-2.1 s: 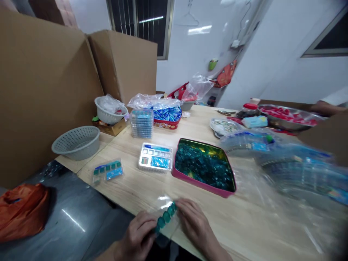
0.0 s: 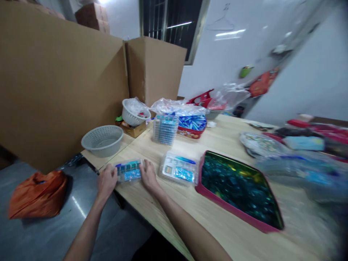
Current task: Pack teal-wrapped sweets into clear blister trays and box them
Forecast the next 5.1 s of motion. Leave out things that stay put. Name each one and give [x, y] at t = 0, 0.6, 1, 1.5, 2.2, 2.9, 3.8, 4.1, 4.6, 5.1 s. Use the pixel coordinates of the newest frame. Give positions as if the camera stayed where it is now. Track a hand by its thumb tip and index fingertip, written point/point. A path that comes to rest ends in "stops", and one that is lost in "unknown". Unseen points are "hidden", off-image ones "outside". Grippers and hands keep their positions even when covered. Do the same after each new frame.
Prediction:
clear blister lid: hidden hidden hidden outside [232, 248] [225, 238] stops
clear blister lid: hidden hidden hidden hidden [243, 260] [253, 256] stops
teal sweet: hidden hidden hidden hidden hidden hidden [217, 208] [212, 209] [210, 208] [209, 207]
left hand: [116, 169]/[115, 168] [212, 232]/[213, 226] [228, 250]/[230, 246] outside outside/[219, 250] outside/[227, 258] [214, 207]/[216, 209] [208, 207]/[211, 211] [209, 203]/[211, 209] [232, 213]/[229, 211]
right hand: [142, 165]/[142, 162] outside outside outside outside [246, 199]/[241, 197] [218, 209]/[216, 211] [218, 211]/[212, 210] [229, 192]/[222, 189] [231, 218]/[228, 216]

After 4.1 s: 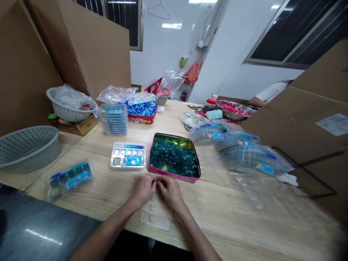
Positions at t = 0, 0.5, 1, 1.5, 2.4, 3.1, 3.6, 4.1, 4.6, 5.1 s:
teal sweet: hidden hidden [160, 181] [161, 192] [157, 192] [153, 189] stops
left hand: [154, 182]/[157, 184] [153, 179]/[155, 183] [163, 181]/[163, 179] [162, 196]/[162, 190] [158, 197]/[155, 190] [148, 186]/[151, 189] [148, 187]/[151, 189] [153, 185]/[154, 185] [152, 189]/[155, 191] [161, 187]/[161, 181]
right hand: [161, 182]/[157, 183] [169, 163]/[165, 162] [164, 185]/[162, 184] [161, 194]/[163, 190] [157, 194]/[162, 190] [156, 189]/[154, 186] [157, 189]/[153, 187] [162, 179]/[158, 181] [168, 164]/[162, 165] [160, 189]/[165, 187]

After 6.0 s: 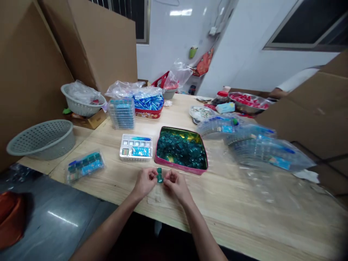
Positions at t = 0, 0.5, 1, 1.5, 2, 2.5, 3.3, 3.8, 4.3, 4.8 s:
teal sweet: hidden hidden hidden [168, 175] [162, 181] [158, 189] stops
teal sweet: hidden hidden hidden hidden hidden hidden hidden hidden [163, 173] [160, 184]
left hand: [156, 179]/[158, 176] [154, 181]/[158, 182] [157, 179]/[159, 182] [164, 175]/[167, 175] [163, 180]/[160, 180] [154, 188]/[156, 187] [158, 187]/[161, 195] [157, 192]/[161, 193] [162, 173]/[163, 171] [161, 181]/[159, 183]
right hand: [164, 180]/[167, 179] [166, 182]/[160, 184] [183, 162]/[179, 162] [170, 175]/[170, 175] [165, 179]/[166, 181] [159, 188]/[162, 189] [170, 170]/[169, 173] [169, 151]/[166, 152] [164, 176]/[169, 178] [164, 183]/[166, 184]

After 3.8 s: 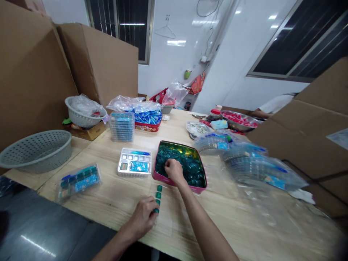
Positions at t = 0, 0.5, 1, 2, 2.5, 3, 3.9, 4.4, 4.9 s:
blister tray with blue items: [135, 162] [135, 162] [135, 162] [135, 162] [135, 162] [135, 162] [137, 164] [92, 171] [79, 182]
clear blister lid: [159, 204] [159, 204] [159, 204] [157, 205] [150, 222] [152, 212] [137, 159] [91, 164] [77, 178]
teal sweet: [159, 188] [159, 188] [159, 188] [160, 189] [149, 202] [139, 204] hidden hidden hidden
teal sweet: [158, 195] [158, 195] [158, 195] [159, 195] [149, 211] [146, 207] hidden hidden hidden
teal sweet: [158, 202] [158, 202] [157, 202] [157, 202] [149, 221] [153, 211] hidden hidden hidden
teal sweet: [156, 210] [156, 210] [156, 210] [155, 211] [149, 233] [159, 217] hidden hidden hidden
teal sweet: hidden [163, 192] [160, 205] [152, 219] [149, 246] [169, 222] hidden hidden hidden
left hand: [155, 213]/[160, 214] [162, 192]/[163, 190] [160, 202]/[158, 204] [146, 210]/[152, 212] [138, 235]/[148, 225] [135, 209]/[141, 201] [122, 153]/[123, 151] [72, 165]/[72, 160] [57, 180]/[50, 179]
right hand: [168, 167]/[165, 167] [164, 196]/[169, 198] [164, 204]/[166, 205] [158, 219]/[154, 224] [151, 257]/[147, 250] [169, 218]/[169, 209] [145, 154]/[150, 156] [104, 155]/[110, 156] [95, 170]/[100, 167]

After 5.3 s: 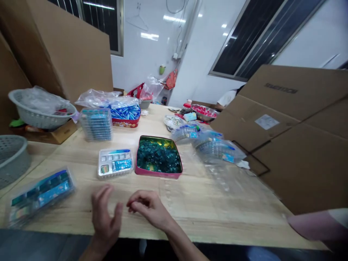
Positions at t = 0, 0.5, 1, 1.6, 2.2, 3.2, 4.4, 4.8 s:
clear blister lid: [166, 197] [168, 202] [142, 213] stops
teal sweet: hidden hidden [153, 189] [147, 191] [143, 189] stops
left hand: [118, 200]/[114, 186] [178, 219]/[176, 199] [149, 192]/[152, 189] [146, 190]/[146, 188] [138, 189]/[142, 189] [143, 191]/[146, 189] [146, 187]/[140, 186] [141, 191]/[138, 191]
right hand: [132, 203]/[129, 206] [173, 166]/[173, 167] [154, 190]/[154, 184] [148, 189]/[150, 188] [147, 188]/[146, 191] [159, 167]/[156, 166] [147, 185]/[144, 186] [144, 190]/[146, 192]

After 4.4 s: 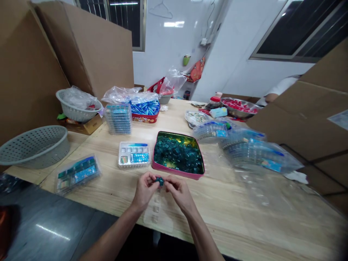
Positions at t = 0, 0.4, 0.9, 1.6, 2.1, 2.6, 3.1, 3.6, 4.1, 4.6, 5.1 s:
teal sweet: [162, 181] [159, 183] [157, 186] stops
teal sweet: [158, 179] [155, 182] [145, 176] [148, 192] [150, 192] [151, 193] [152, 193] [153, 190] [159, 193] stops
left hand: [161, 182]/[155, 181] [157, 186]/[153, 185] [149, 180]/[145, 178] [157, 189]/[157, 184] [153, 189]/[156, 188] [156, 180]/[157, 181] [148, 172]/[158, 172] [149, 177]/[157, 178] [159, 197]/[158, 193] [157, 195]/[154, 193] [159, 194]/[157, 190]
right hand: [163, 182]/[159, 182] [160, 185]/[162, 188] [161, 189]/[161, 192] [158, 187]/[161, 187] [162, 190]/[162, 190] [165, 187]/[162, 188] [154, 191]/[154, 192] [155, 192]/[154, 191] [158, 194]/[160, 193] [159, 197]/[161, 195] [161, 196]/[165, 195]

